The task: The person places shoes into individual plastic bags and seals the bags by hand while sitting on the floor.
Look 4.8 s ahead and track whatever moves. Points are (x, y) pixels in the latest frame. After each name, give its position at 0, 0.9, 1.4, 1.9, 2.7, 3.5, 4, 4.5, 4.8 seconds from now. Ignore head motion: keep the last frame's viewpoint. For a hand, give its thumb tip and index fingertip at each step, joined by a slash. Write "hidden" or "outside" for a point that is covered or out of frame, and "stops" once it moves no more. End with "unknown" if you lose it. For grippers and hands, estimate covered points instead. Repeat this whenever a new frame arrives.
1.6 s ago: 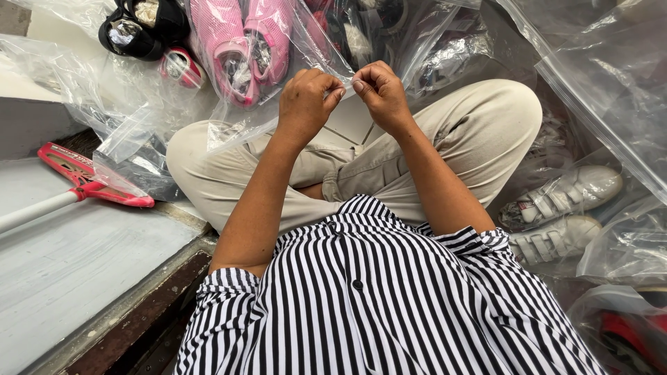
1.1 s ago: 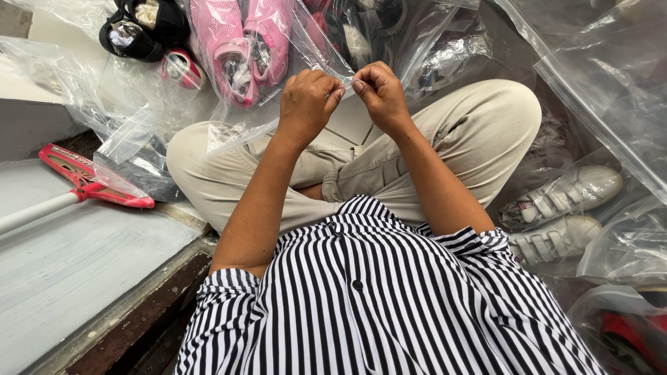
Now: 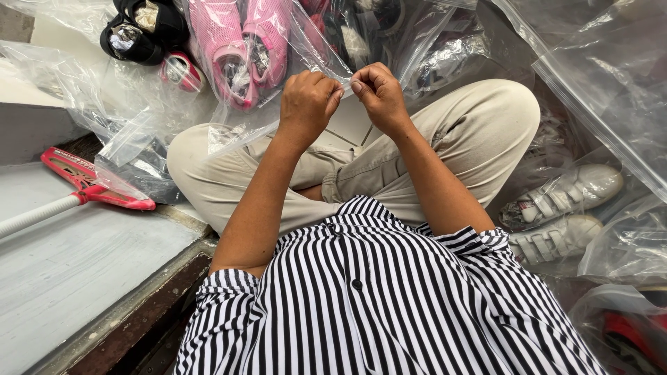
clear zip bag with pink shoes: (261, 57) (261, 60) (262, 62) (260, 63) (261, 67) (262, 69) (261, 71) stops
left hand: (341, 91)/(335, 91) (332, 98)/(325, 96) (337, 95)/(330, 100) (326, 107)/(317, 107) (332, 105)/(324, 108) (321, 117)/(313, 114) (321, 112)/(315, 115) (322, 110)/(316, 118) (304, 120)/(299, 122)
right hand: (354, 83)/(353, 87) (355, 88)/(349, 73) (351, 85)/(346, 94) (354, 86)/(351, 94) (343, 91)/(341, 104) (351, 91)/(344, 101) (338, 97)/(332, 109) (340, 97)/(334, 111) (334, 97)/(334, 111)

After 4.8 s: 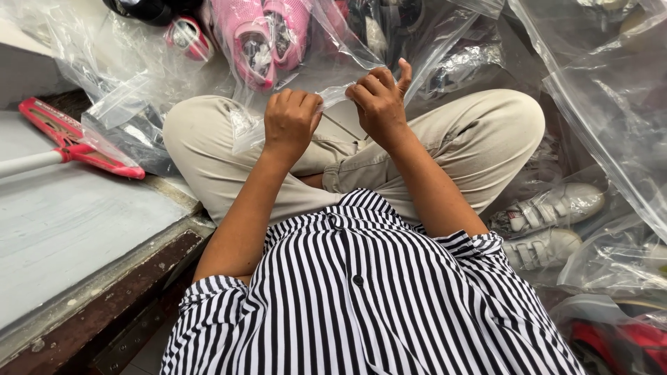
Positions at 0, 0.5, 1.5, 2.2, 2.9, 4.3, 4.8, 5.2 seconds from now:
left hand: (319, 103)/(315, 104) (327, 105)/(320, 108) (330, 108)/(324, 109) (325, 107)/(323, 113) (331, 106)/(324, 108) (326, 107)/(323, 114) stops
right hand: (354, 83)/(352, 97) (339, 92)/(339, 105) (335, 103)/(338, 108) (335, 104)/(339, 110) (335, 103)/(338, 106) (333, 106)/(339, 110) stops

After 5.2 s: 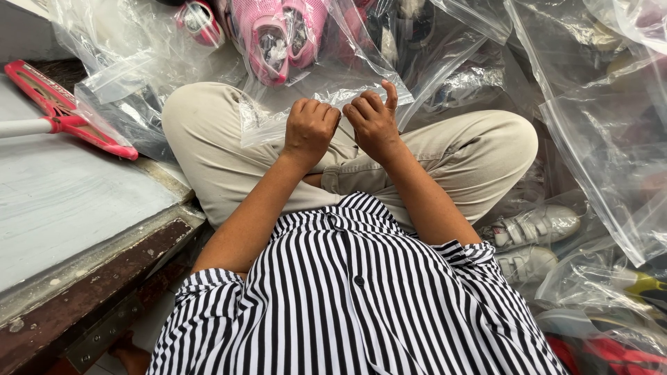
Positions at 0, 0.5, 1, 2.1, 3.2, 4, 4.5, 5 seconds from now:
left hand: (337, 109)/(333, 114) (323, 114)/(319, 119) (325, 116)/(323, 122) (312, 118)/(307, 123) (295, 118)/(293, 125) (291, 123)/(286, 127) (291, 130)/(287, 135) (283, 133)/(279, 133)
right hand: (347, 106)/(347, 113) (332, 116)/(335, 117) (333, 114)/(338, 120) (320, 117)/(322, 123) (306, 117)/(310, 121) (314, 116)/(314, 122) (297, 124)/(299, 129) (296, 126)/(301, 128)

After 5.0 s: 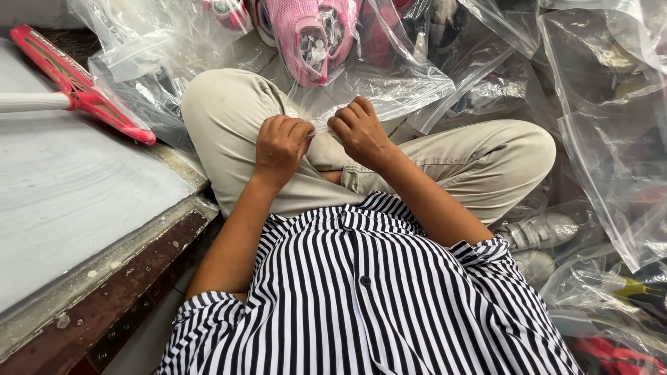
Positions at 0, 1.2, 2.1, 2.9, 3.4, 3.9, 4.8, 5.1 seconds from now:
clear zip bag with pink shoes: (336, 50) (337, 47) (335, 48) (317, 42) (315, 40) (303, 19) outside outside
left hand: (313, 129)/(310, 128) (308, 126)/(304, 126) (306, 116)/(295, 120) (260, 97)/(246, 102) (254, 101)/(241, 110) (323, 130)/(308, 107) outside outside
right hand: (330, 122)/(334, 125) (313, 123)/(318, 125) (307, 117)/(310, 118) (386, 111)/(394, 111) (405, 117)/(421, 121) (346, 127)/(352, 104) unknown

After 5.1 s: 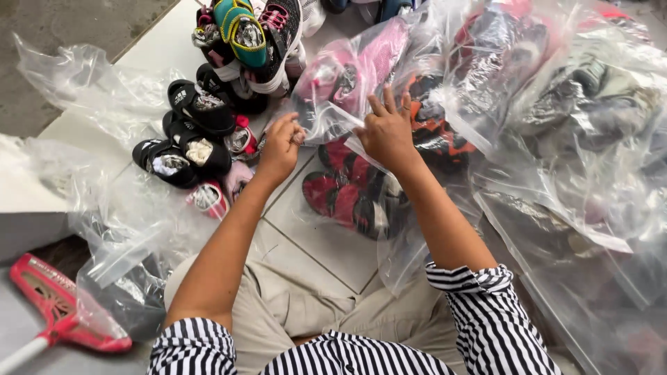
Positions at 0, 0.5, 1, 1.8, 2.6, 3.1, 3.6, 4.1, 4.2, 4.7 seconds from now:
clear zip bag with pink shoes: (352, 78) (356, 65) (344, 77) stops
teal and yellow child's shoe: (331, 109) (331, 109) (297, 122) (251, 139) (225, 163) stops
left hand: (299, 133)/(303, 134) (319, 79)/(321, 77) (289, 165)/(280, 139) (273, 174)/(232, 157) (313, 270)/(290, 249) unknown
right hand: (354, 132)/(372, 123) (338, 130)/(337, 130) (342, 126)/(334, 110) (259, 154)/(258, 132) (350, 317)/(349, 297) (409, 289)/(420, 307) (378, 190)/(377, 187) (382, 65)/(376, 52) (380, 59)/(376, 45) (365, 4)/outside

